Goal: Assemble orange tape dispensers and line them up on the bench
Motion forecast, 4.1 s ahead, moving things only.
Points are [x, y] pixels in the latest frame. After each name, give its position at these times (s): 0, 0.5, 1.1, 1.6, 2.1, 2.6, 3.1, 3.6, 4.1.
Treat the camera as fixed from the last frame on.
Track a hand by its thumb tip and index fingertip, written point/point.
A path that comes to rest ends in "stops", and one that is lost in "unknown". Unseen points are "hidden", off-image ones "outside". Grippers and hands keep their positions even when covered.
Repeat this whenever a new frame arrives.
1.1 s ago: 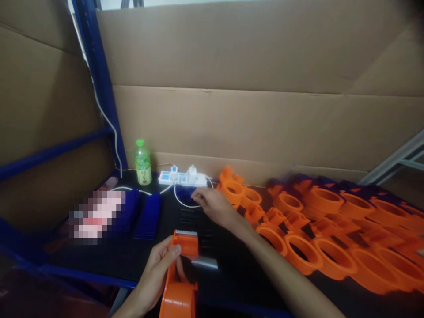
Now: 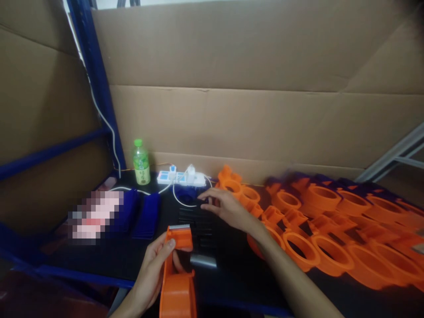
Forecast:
orange tape dispenser body: [178, 276] [184, 278] [175, 272] [172, 274] [185, 271] [188, 271] [183, 276] [176, 279] [171, 284]
silver cutting blade: [179, 227] [174, 228] [174, 222] [173, 223] [170, 221] [169, 222] [170, 225] [169, 229] [169, 230]
black roller: [203, 201] [179, 234] [174, 228] [174, 229] [171, 227] [170, 229] [171, 231] [169, 236] [171, 237]
small blue side cap: hidden hidden hidden hidden [189, 221] [182, 229] [183, 232] [180, 240] [179, 242]
left hand: [177, 236]/[188, 239] [181, 239]/[186, 230] [173, 232]/[184, 237] [171, 234]/[181, 233] [170, 233]/[175, 221] [171, 236]/[173, 225] [171, 239]/[176, 230] [169, 241]/[175, 239] [168, 236]/[171, 231]
right hand: [202, 207]/[199, 201] [189, 234]/[177, 228] [198, 196]/[189, 190] [197, 192]/[192, 193] [194, 222]/[189, 218] [191, 235]/[185, 227] [192, 239]/[185, 232] [192, 248]/[184, 241] [189, 251]/[181, 245]

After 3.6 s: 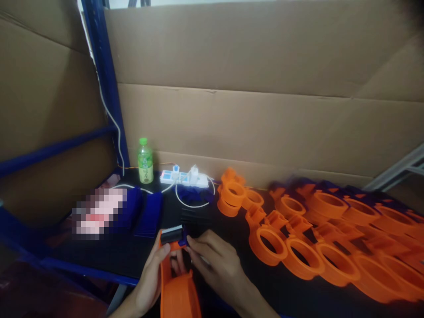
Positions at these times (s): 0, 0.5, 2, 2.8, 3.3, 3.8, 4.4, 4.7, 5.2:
orange tape dispenser body: [178, 279] [172, 283] [175, 283] [188, 279] [189, 285] [185, 279] [181, 278] [188, 278] [192, 284]
small blue side cap: [183, 240] [181, 242] [182, 238] [185, 234] [176, 240] [169, 247] [169, 247] [168, 247] [164, 243]
blue cover plate: hidden hidden hidden hidden hidden hidden [154, 206] [170, 196] [185, 241]
left hand: [171, 241]/[177, 238] [171, 236]/[174, 230] [177, 241]/[178, 236] [182, 247]/[184, 233] [174, 241]/[183, 231] [173, 244]/[180, 232] [171, 246]/[175, 233] [171, 245]/[172, 225] [171, 244]/[169, 228]
right hand: [194, 249]/[187, 242] [191, 252]/[184, 245] [192, 247]/[184, 244] [196, 245]/[188, 238] [191, 263]/[178, 252] [190, 217]/[185, 209] [158, 205]/[162, 198] [176, 194]/[175, 181] [186, 253]/[182, 239]

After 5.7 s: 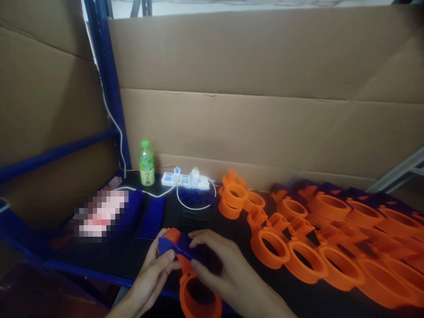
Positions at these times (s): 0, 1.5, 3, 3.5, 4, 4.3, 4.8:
orange tape dispenser body: [196, 283] [200, 285] [294, 195] [303, 200] stops
orange tape dispenser body: [254, 202] [254, 202] [254, 202] [256, 196] [262, 179] [185, 261] [170, 271]
small blue side cap: [165, 247] [166, 261] hidden hidden hidden hidden hidden
blue cover plate: [193, 250] [195, 260] hidden hidden hidden hidden hidden
left hand: [172, 247]/[167, 224] [174, 260]/[169, 232] [183, 251]/[186, 242] [182, 249]/[185, 247] [182, 251]/[189, 238] [170, 242]/[183, 231] [168, 237]/[175, 248]
right hand: [198, 260]/[192, 248] [195, 255]/[190, 237] [286, 191]/[293, 184] [255, 185]/[255, 186] [265, 194]/[269, 176] [197, 293]/[192, 242] [213, 263]/[206, 265]

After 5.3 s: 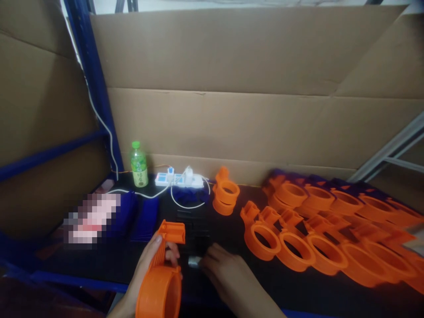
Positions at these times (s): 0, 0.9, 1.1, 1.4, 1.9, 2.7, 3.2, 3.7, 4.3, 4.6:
orange tape dispenser body: [161, 276] [166, 280] [168, 282] [169, 285] [173, 288] [179, 295] [177, 284] [175, 279] [178, 283] [177, 282]
silver cutting blade: hidden [203, 251] [207, 252] [210, 256] [215, 265] [199, 256] [191, 239] [178, 228] [178, 232] [177, 232]
black roller: hidden hidden hidden hidden hidden hidden hidden [209, 241] [179, 238] [178, 238]
left hand: [163, 236]/[175, 251] [172, 238]/[181, 237] [175, 242]/[182, 232] [179, 247]/[188, 234] [185, 257]/[196, 249] [195, 272]/[203, 259] [184, 250]/[190, 243] [174, 238]/[179, 232] [181, 245]/[182, 238] [180, 246]/[182, 234]
right hand: [207, 264]/[201, 270] [210, 252]/[210, 257] [211, 246]/[213, 254] [211, 245]/[213, 256] [215, 254]/[217, 264] [202, 256]/[205, 262] [209, 234]/[207, 235] [218, 245]/[211, 238] [193, 241]/[183, 232] [192, 241]/[183, 232]

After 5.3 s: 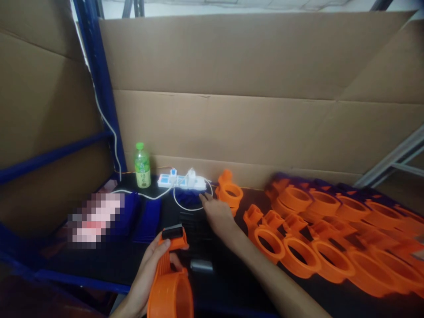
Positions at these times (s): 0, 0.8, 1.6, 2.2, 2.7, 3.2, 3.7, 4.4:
orange tape dispenser body: [170, 278] [168, 280] [174, 280] [175, 282] [167, 285] [169, 285] [194, 275] [178, 282]
silver cutting blade: [172, 227] [170, 229] [160, 228] [163, 229] [164, 231] [166, 230] hidden hidden
black roller: [173, 233] [170, 236] [163, 233] [164, 235] [166, 235] hidden hidden hidden
small blue side cap: hidden hidden [175, 229] [173, 235] [172, 237] [171, 238] [176, 233] [168, 241]
left hand: [173, 237]/[178, 230] [169, 237]/[178, 236] [164, 234]/[166, 231] [167, 236]/[165, 234] [165, 234]/[176, 255] [167, 235]/[174, 246] [170, 236]/[179, 228] [173, 243]/[177, 237]
right hand: [213, 206]/[201, 194] [203, 199]/[203, 197] [182, 234]/[174, 227] [181, 241]/[173, 230] [181, 239]/[171, 239] [180, 249]/[172, 234] [186, 236]/[177, 225] [171, 203]/[173, 203]

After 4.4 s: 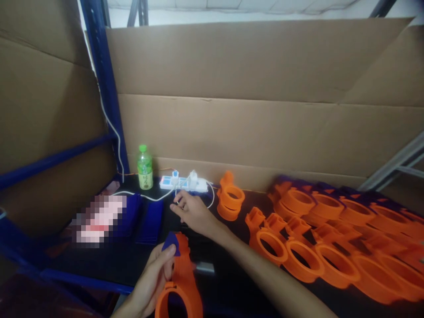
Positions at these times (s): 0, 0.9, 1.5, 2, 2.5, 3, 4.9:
orange tape dispenser body: [180, 284] [183, 281] [193, 286] [192, 289] [186, 291] [186, 292] [262, 197]
small blue side cap: [171, 243] [171, 243] [167, 246] [167, 250] [168, 262] [171, 271] hidden
blue cover plate: hidden [163, 203] [190, 248] [194, 256] [201, 278] [203, 287] hidden
left hand: [176, 245]/[179, 239] [175, 243]/[180, 237] [175, 252]/[174, 232] [173, 252]/[171, 227] [172, 268]/[174, 236] [175, 280]/[178, 239] [179, 249]/[184, 238]
right hand: [173, 205]/[176, 205] [169, 196]/[171, 181] [194, 254]/[188, 245] [189, 264]/[190, 249] [194, 249]/[190, 245] [198, 254]/[193, 249] [256, 192]/[266, 196]

